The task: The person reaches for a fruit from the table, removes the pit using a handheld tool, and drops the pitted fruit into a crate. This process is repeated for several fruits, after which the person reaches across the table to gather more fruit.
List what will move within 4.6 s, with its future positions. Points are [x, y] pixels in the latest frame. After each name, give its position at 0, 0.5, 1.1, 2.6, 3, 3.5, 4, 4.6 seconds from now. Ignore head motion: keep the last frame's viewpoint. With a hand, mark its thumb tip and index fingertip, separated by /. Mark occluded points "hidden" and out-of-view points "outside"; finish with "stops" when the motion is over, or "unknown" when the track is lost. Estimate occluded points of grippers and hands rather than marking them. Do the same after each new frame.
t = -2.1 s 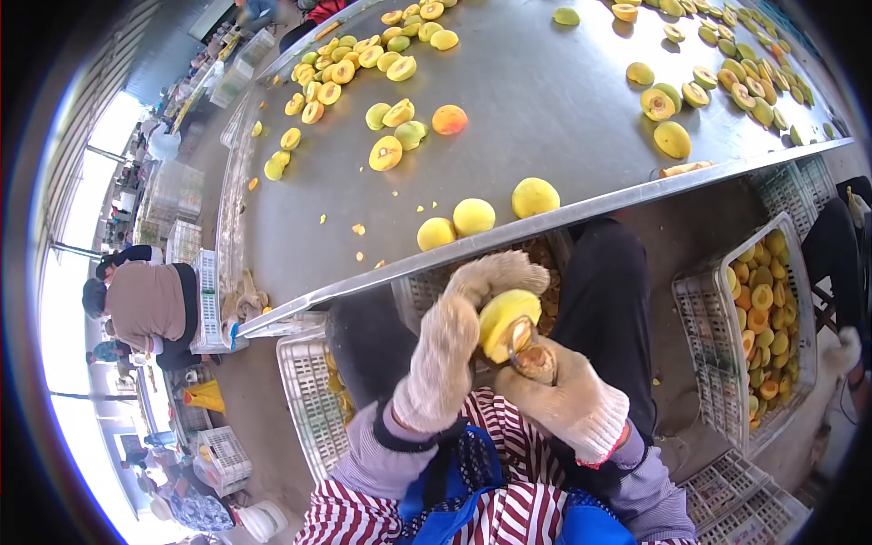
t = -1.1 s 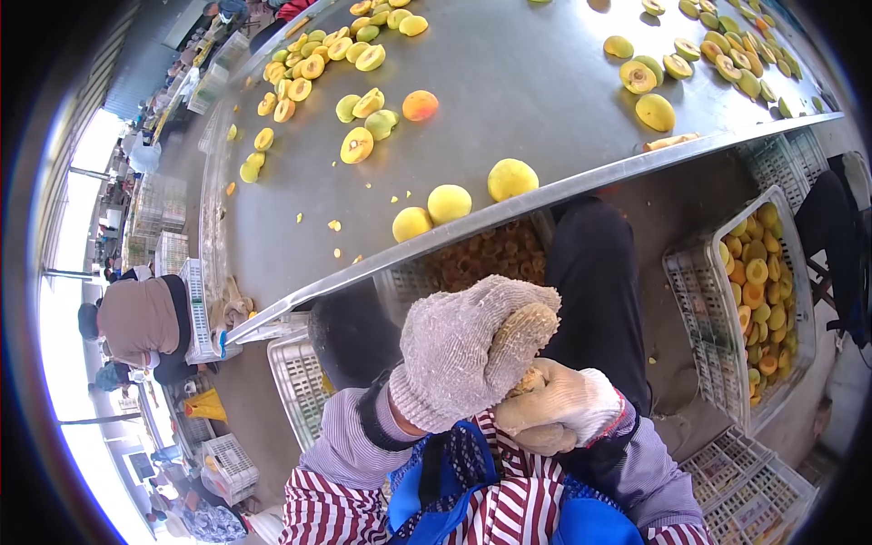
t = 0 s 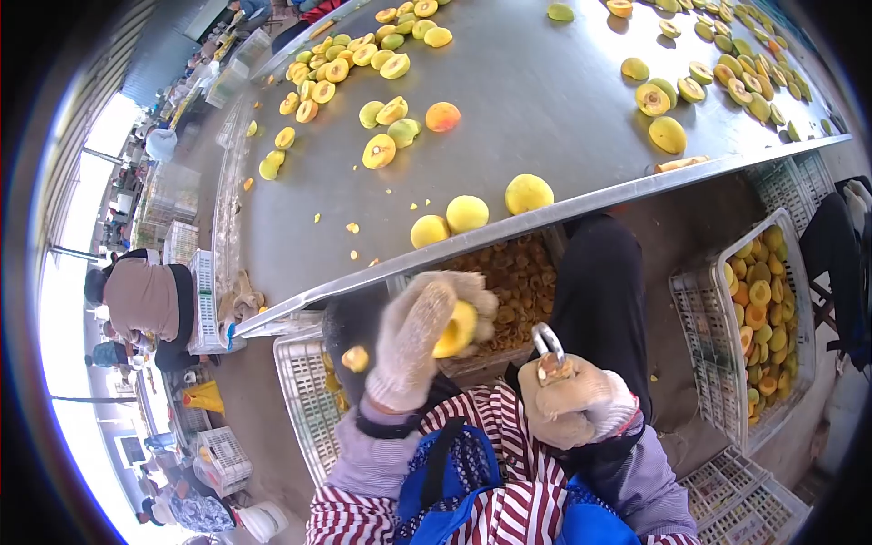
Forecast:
metal loop pitting tool: [550, 356] [507, 352] [532, 337] [566, 337] [524, 362] [515, 373] [513, 372] [513, 386]
yellow peach half: [466, 214] [466, 214] [452, 200] [514, 324] [477, 323] [496, 345] [489, 348] [496, 364]
left hand: [448, 290]/[475, 289] [369, 275]/[366, 255] [444, 181]/[463, 174] [527, 332]/[523, 282] [459, 313]/[477, 270] [465, 347]/[483, 293] [444, 335]/[498, 287] [466, 342]/[517, 322]
right hand: [534, 394]/[540, 406] [487, 380]/[487, 381] [503, 364]/[517, 356] [524, 363]/[523, 349] [498, 383]/[510, 371] [479, 402]/[484, 394] [488, 395]/[506, 369] [483, 410]/[497, 391]

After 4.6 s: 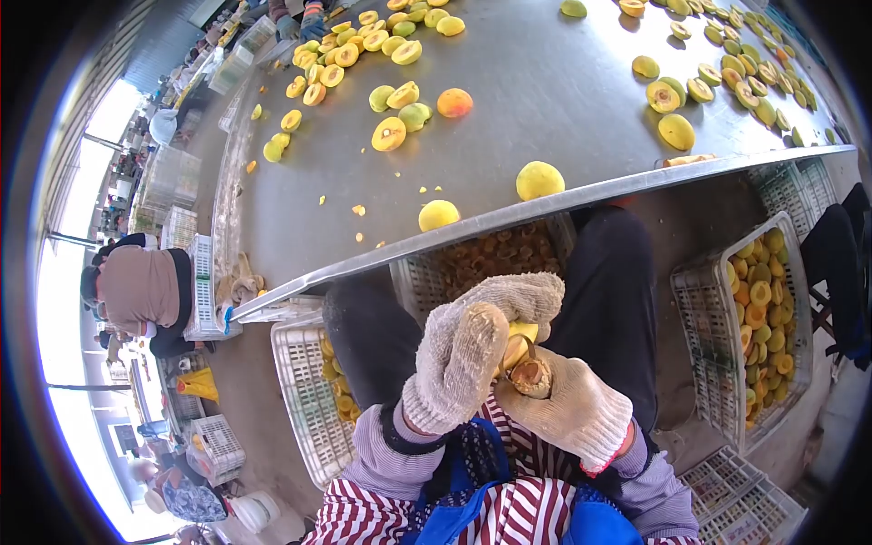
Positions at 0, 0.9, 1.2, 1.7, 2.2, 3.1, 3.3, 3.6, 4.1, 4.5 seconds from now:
metal loop pitting tool: [527, 369] [544, 409] [544, 390] [531, 394] [491, 348] [511, 332] [514, 332] [518, 334] [536, 344] [549, 337]
yellow peach half: [519, 341] [514, 368] [563, 368] [522, 326] hidden hidden hidden hidden hidden hidden
small yellow peach half: [439, 215] [439, 215] [439, 215] [439, 215] [439, 215] [450, 257] [480, 285] [502, 305] [533, 316] [528, 291]
left hand: [490, 316]/[538, 300] [567, 388]/[578, 346] [553, 348]/[584, 337] [508, 271]/[563, 298] [350, 266]/[347, 247] [406, 208]/[463, 202] [434, 231]/[496, 238] [455, 265]/[523, 266] [540, 264]/[551, 289] [529, 290]/[540, 254]
right hand: [496, 394]/[511, 375] [535, 441]/[508, 436] [545, 429]/[508, 415] [538, 433]/[502, 418] [475, 382]/[481, 385] [482, 361]/[499, 349] [485, 359]/[507, 346] [491, 355]/[519, 343] [502, 370]/[506, 375] [509, 350]/[508, 355]

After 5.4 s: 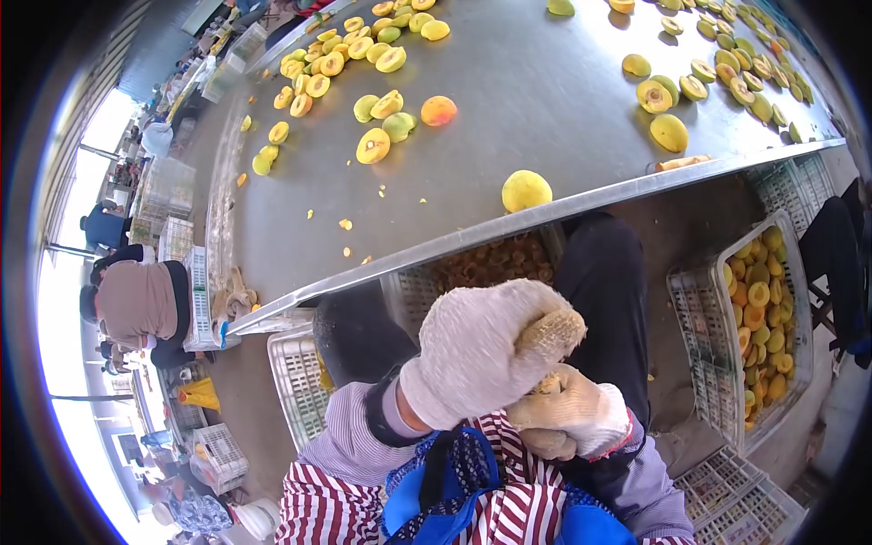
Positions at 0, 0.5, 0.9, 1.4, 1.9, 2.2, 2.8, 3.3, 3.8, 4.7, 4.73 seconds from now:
metal loop pitting tool: [549, 383] [528, 390] [535, 398] [507, 356] [521, 340] [516, 352] [512, 368] [516, 371] [519, 382] hidden hidden
large yellow peach half: [526, 192] [526, 192] [526, 192] [526, 192] [517, 185] [508, 287] [489, 334] [502, 342] [492, 339] [533, 390] [533, 388]
left hand: [569, 333]/[556, 319] [560, 336]/[557, 333] [502, 297]/[562, 320] [336, 277]/[333, 259] [512, 202]/[526, 169] [503, 270]/[523, 232] [463, 316]/[500, 282] [480, 318]/[508, 301] [512, 362]/[507, 295] [570, 394]/[588, 351] [569, 398]/[590, 353]
right hand: [509, 405]/[511, 414] [507, 414]/[506, 427] [526, 421]/[491, 423] [492, 391]/[502, 396] [503, 371]/[511, 366] [497, 375]/[513, 359] [483, 389]/[511, 377] [488, 392]/[516, 377] [487, 400]/[490, 401] [537, 440]/[498, 427] [540, 440]/[500, 427]

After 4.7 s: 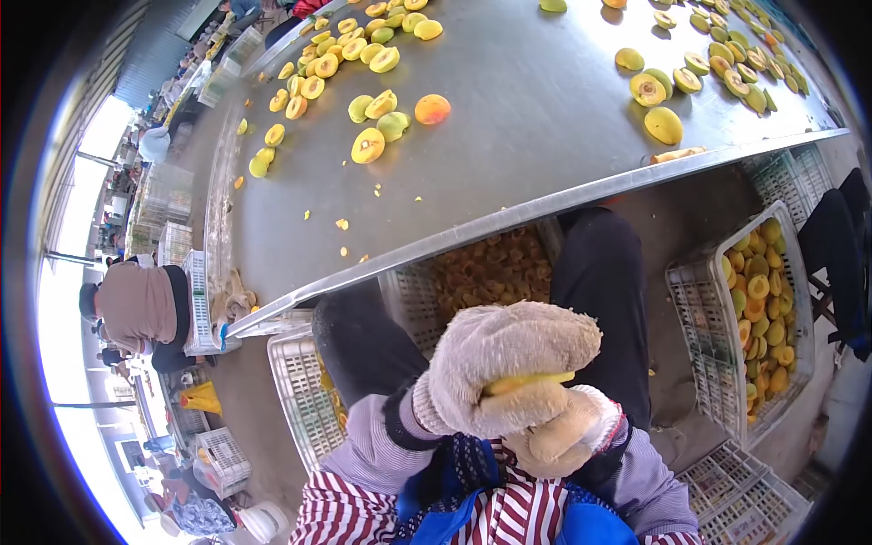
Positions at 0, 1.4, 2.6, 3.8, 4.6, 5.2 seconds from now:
metal loop pitting tool: hidden [501, 251] [474, 245] [429, 239] [413, 354] [406, 418]
yellow peach half with pit: [381, 104] [376, 96] [434, 201] stops
wide yellow peach half: [384, 59] [384, 59] [401, 146] [327, 364] [249, 414] [338, 420]
left hand: [565, 390]/[584, 344] [390, 95]/[369, 92] [407, 166]/[417, 126] [315, 356]/[354, 283] [247, 402]/[256, 352] [291, 408]/[340, 352]
right hand: [537, 434]/[497, 423] [484, 285]/[511, 293] [458, 276]/[476, 284] [414, 289]/[407, 258] [388, 395]/[379, 351] [389, 453]/[413, 428]

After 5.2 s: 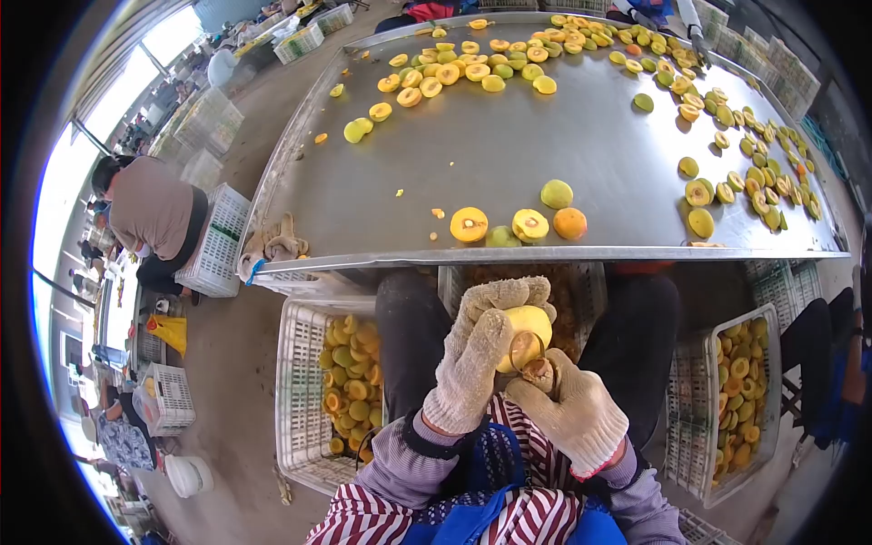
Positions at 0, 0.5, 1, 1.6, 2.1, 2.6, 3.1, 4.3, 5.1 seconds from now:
metal loop pitting tool: [534, 362] [572, 360] [603, 353] [609, 357] [613, 319] [572, 318] [568, 318] hidden [607, 338]
orange-yellow peach half with pit: [469, 225] [469, 225] [469, 225] [469, 225] [469, 225] [478, 219] [561, 288] hidden [490, 278]
wide yellow peach half: [523, 335] [591, 303] [601, 306] [611, 310] [493, 269] hidden hidden hidden hidden
left hand: [486, 316]/[522, 287] [576, 295]/[580, 280] [618, 313]/[618, 289] [631, 324]/[636, 296] [478, 234]/[486, 226] [483, 227]/[463, 202] [552, 255]/[563, 257] [625, 315]/[621, 297] [481, 238]/[491, 244]
right hand: [510, 393]/[532, 376] [545, 372]/[543, 389] [588, 361]/[589, 388] [610, 364]/[605, 387] [614, 342]/[602, 361] [560, 335]/[554, 346] [550, 338]/[555, 334] [600, 357]/[595, 374] [610, 362]/[597, 377]

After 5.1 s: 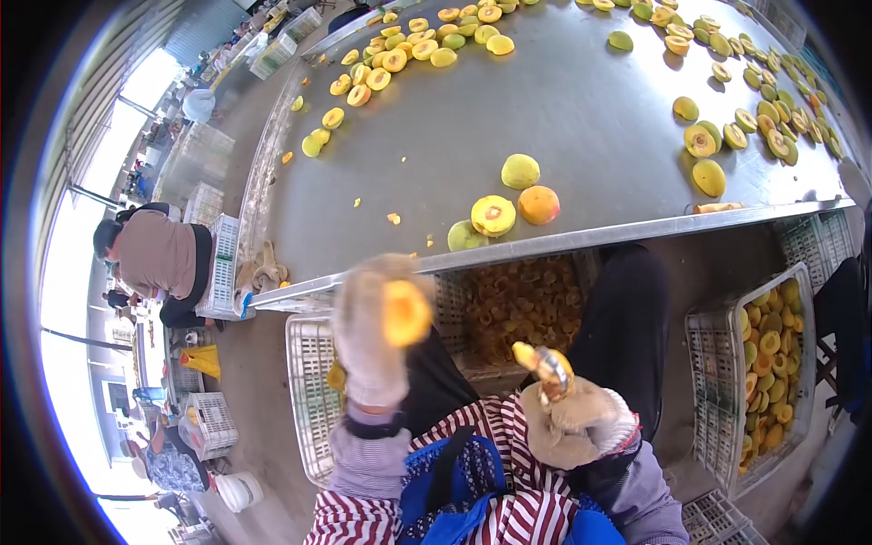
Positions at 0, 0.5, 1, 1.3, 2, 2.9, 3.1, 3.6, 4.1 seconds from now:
metal loop pitting tool: [552, 377] [540, 343] [550, 351] [534, 354] [553, 372] [566, 369] [582, 375] [584, 387] [574, 381]
yellow peach half with pit: [493, 215] [502, 212] [489, 280] [527, 322] [560, 328] [579, 332] [587, 339] [606, 357] [562, 322]
left hand: [373, 277]/[403, 271] [497, 215]/[475, 190] [505, 279]/[505, 238] [497, 300]/[532, 271] [547, 332]/[560, 286] [586, 313]/[591, 295] [597, 323]/[598, 306] [600, 355]/[625, 337] [553, 270]/[597, 294]
right hand: [552, 411]/[537, 427] [522, 366]/[528, 364] [521, 378]/[530, 379] [508, 382]/[520, 363] [521, 390]/[521, 394] [542, 381]/[542, 402] [558, 392]/[559, 416] [595, 404]/[563, 420] [581, 409]/[579, 430]

